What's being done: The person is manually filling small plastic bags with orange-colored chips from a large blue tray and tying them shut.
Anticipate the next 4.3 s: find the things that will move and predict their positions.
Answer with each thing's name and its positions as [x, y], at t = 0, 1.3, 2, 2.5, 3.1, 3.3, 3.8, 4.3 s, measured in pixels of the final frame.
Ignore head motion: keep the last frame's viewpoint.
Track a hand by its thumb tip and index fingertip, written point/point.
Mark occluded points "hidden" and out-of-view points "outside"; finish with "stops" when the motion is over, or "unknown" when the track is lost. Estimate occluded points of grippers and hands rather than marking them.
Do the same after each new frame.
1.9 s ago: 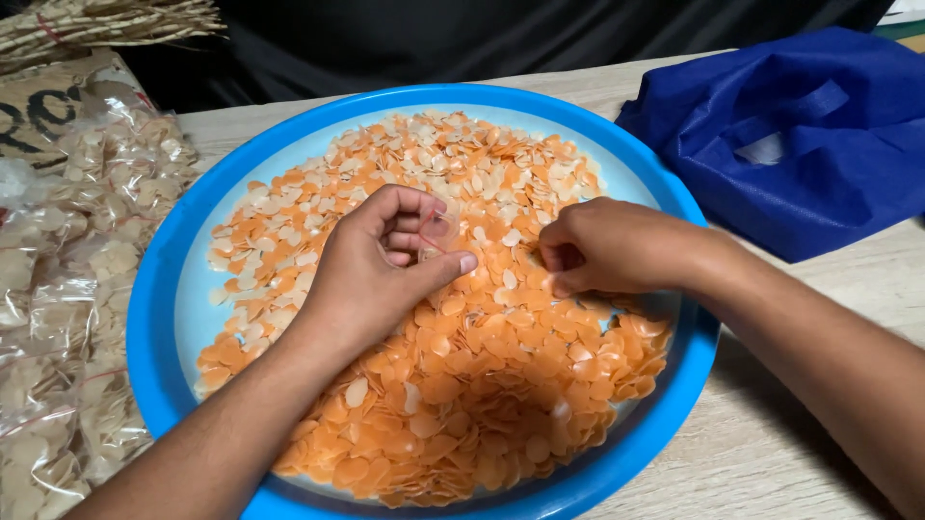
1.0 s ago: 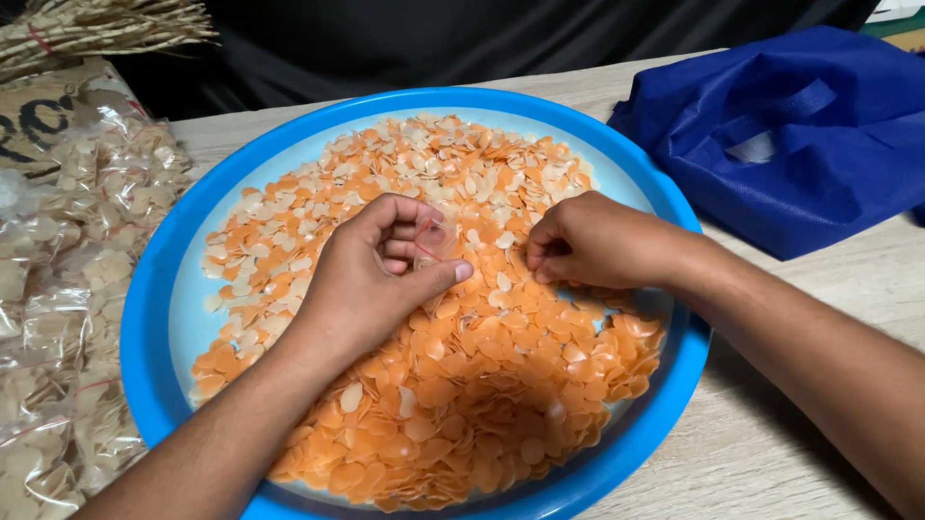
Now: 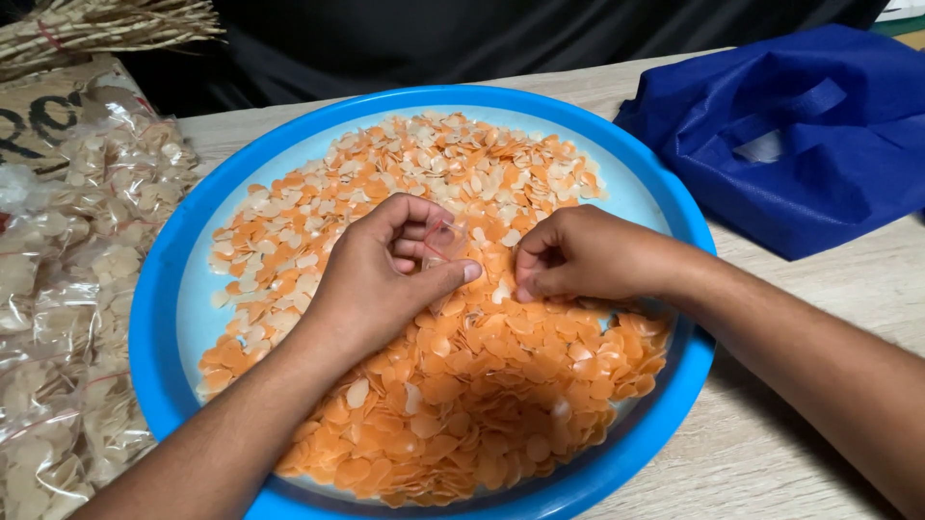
left hand: [478, 272]/[450, 230] [481, 275]/[455, 235] [480, 275]/[455, 238] [486, 286]/[456, 243] [479, 285]/[459, 226] [472, 274]/[440, 237] [461, 266]/[434, 224] [460, 265]/[436, 225]
right hand: [515, 301]/[530, 302] [540, 275]/[533, 283] [539, 278]/[534, 287] [486, 208]/[480, 216] [470, 224]/[409, 225] [503, 203]/[498, 217] [511, 281]/[518, 289] [503, 288]/[503, 294]

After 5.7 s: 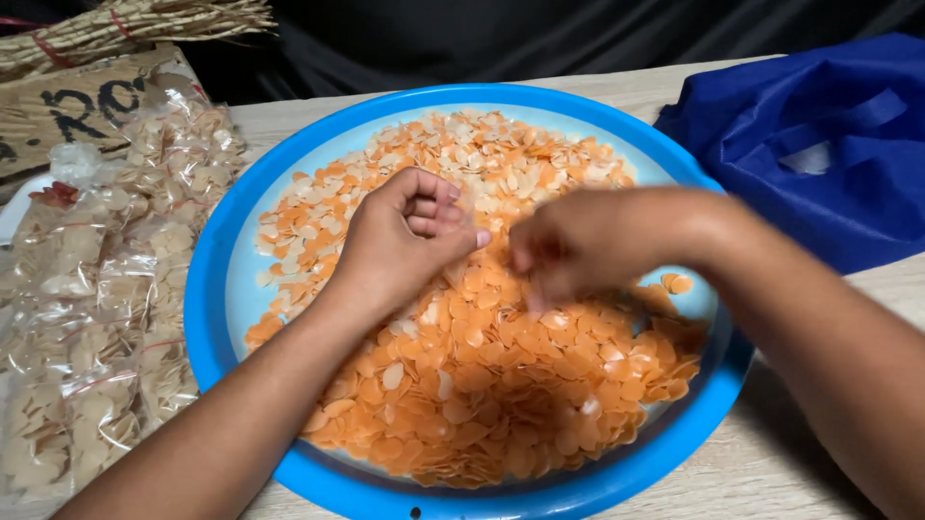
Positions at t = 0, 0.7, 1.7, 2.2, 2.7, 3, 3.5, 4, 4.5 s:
small clear plastic zip bag: [461, 217] [446, 204] [449, 200] [452, 206] [459, 225] [456, 229] [460, 235] [450, 223] [440, 219]
left hand: [488, 237]/[454, 206] [469, 214]/[438, 184] [467, 220]/[443, 184] [467, 228]/[445, 196] [485, 251]/[461, 209] [478, 252]/[455, 209] [478, 266]/[461, 223] [465, 246]/[447, 207] [457, 238]/[435, 202]
right hand: [531, 311]/[534, 286] [504, 237]/[470, 240] [511, 208]/[475, 196] [488, 223]/[474, 206] [495, 230]/[471, 215] [492, 220]/[478, 206] [478, 206]/[472, 190] [505, 196]/[500, 192] [500, 288]/[505, 295]

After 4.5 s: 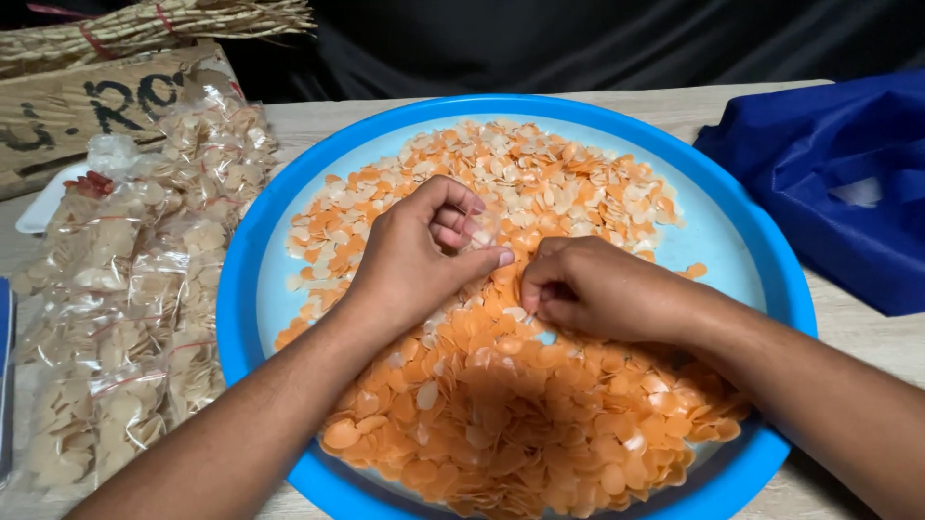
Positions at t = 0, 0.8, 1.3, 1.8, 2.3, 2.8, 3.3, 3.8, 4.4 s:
small clear plastic zip bag: [483, 235] [481, 236] [482, 236] [500, 261] [475, 233] [426, 201] [410, 174] [374, 206] [331, 210]
pile of orange and pale chips: [513, 322] [513, 322] [513, 322] [513, 322] [513, 322] [505, 313] [521, 294] [516, 311] [517, 313]
left hand: [499, 256]/[478, 218] [498, 260]/[479, 221] [496, 258]/[478, 222] [523, 298]/[504, 250] [509, 255]/[474, 220] [457, 210]/[425, 192] [433, 186]/[402, 156] [394, 226]/[359, 188] [357, 221]/[322, 192]
right hand: [539, 310]/[543, 316] [547, 275]/[542, 282] [519, 311]/[525, 328] [523, 244]/[505, 222] [537, 224]/[518, 181] [491, 507]/[411, 436] [520, 203]/[529, 203] [595, 318]/[586, 216] [426, 271]/[402, 237]

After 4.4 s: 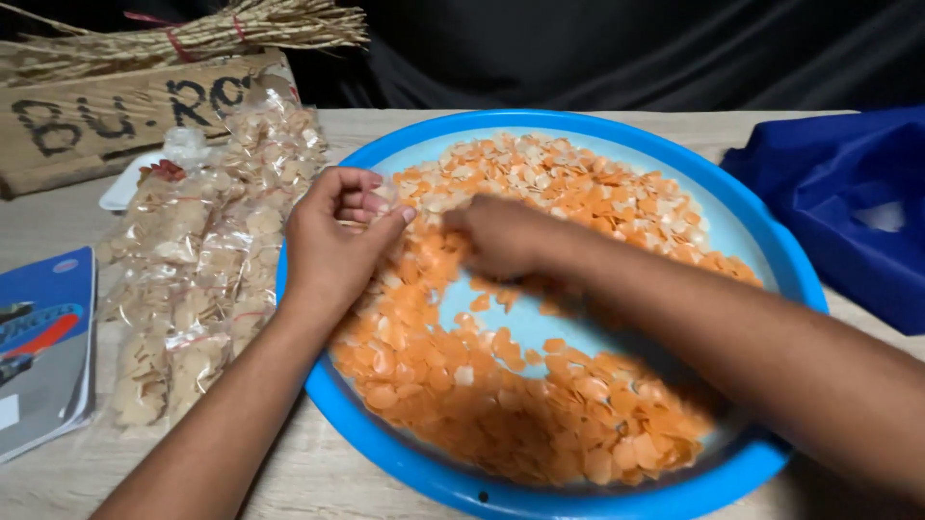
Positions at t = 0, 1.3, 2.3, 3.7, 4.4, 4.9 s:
small clear plastic zip bag: [384, 201] [388, 167] [399, 169] [413, 184] [449, 221] [452, 215]
pile of orange and pale chips: [542, 311] [536, 311] [523, 312] stops
left hand: [407, 212]/[378, 184] [419, 171]/[387, 152] [426, 181]/[402, 156] [426, 193]/[409, 166] [474, 248]/[464, 206] [481, 236]/[462, 195]
right hand: [461, 264]/[440, 233] [443, 345]/[406, 279] [446, 283]/[446, 302] [437, 307]/[433, 316] [460, 179]/[460, 175] [475, 186]/[459, 185]

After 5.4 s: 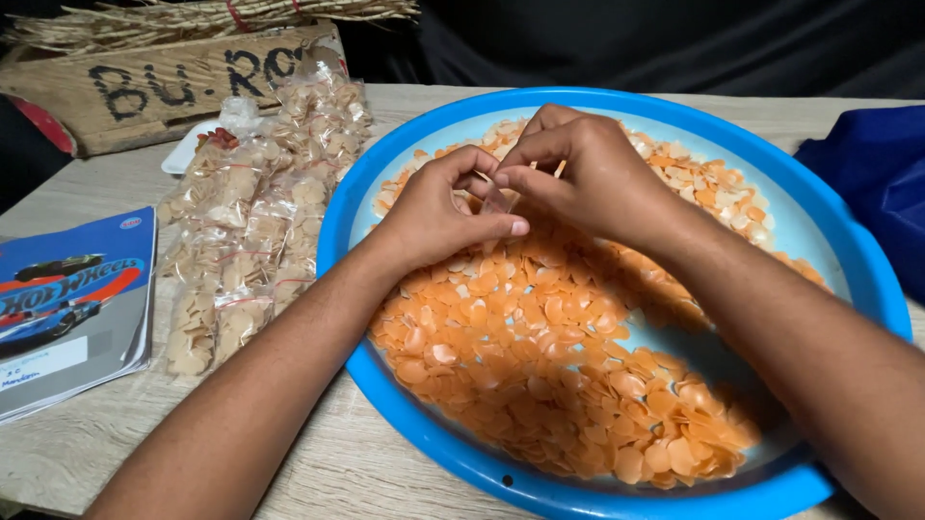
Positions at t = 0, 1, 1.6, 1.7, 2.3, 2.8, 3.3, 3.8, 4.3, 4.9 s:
small clear plastic zip bag: [496, 205] [478, 179] [471, 175] [472, 176] [474, 176] [475, 177] [493, 202] [486, 195] [462, 166] [468, 169]
left hand: [524, 234]/[511, 188] [492, 198]/[477, 162] [489, 191]/[470, 158] [488, 191]/[468, 158] [489, 192]/[472, 160] [490, 193]/[473, 162] [521, 230]/[501, 182] [508, 212]/[492, 176] [475, 181]/[455, 151] [483, 183]/[462, 155]
right hand: [507, 173]/[504, 178] [513, 274]/[488, 283] [512, 254]/[511, 263] [502, 285]/[502, 284] [491, 285]/[487, 307] [487, 282]/[492, 294] [517, 173]/[517, 179] [505, 168]/[513, 157] [491, 295]/[498, 291] [507, 242]/[495, 251]

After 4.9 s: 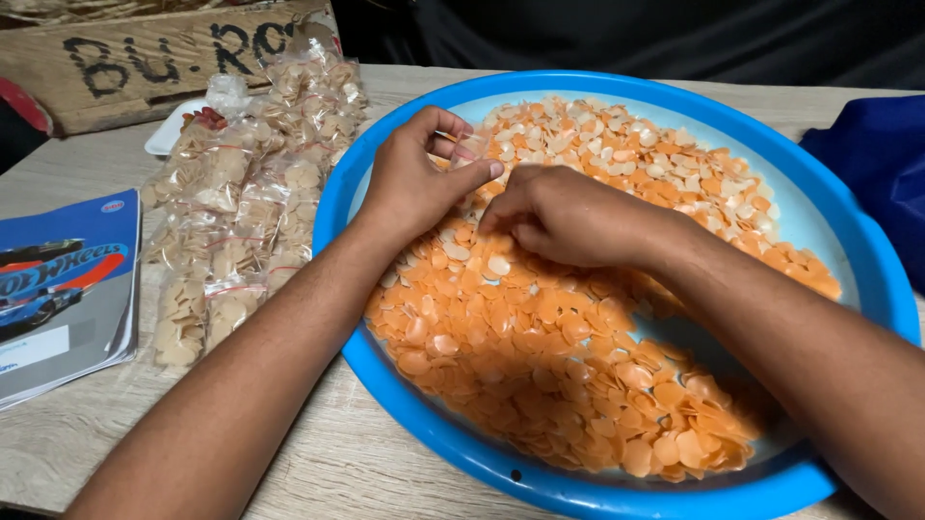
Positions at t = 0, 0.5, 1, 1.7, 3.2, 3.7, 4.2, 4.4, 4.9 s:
small clear plastic zip bag: [473, 152] [473, 152] [466, 146] [468, 147] [503, 186] [466, 146] stops
left hand: [488, 166]/[466, 137] [486, 170]/[466, 138] [482, 160]/[462, 138] [477, 159]/[458, 138] [530, 214]/[508, 178] [475, 162]/[459, 133] stops
right hand: [513, 227]/[500, 237] [499, 256]/[508, 257] [455, 252]/[443, 241] [494, 210]/[491, 210] [501, 151]/[516, 151] [465, 327]/[440, 278] [504, 225]/[498, 245] [495, 256]/[499, 266] [503, 260]/[516, 264]

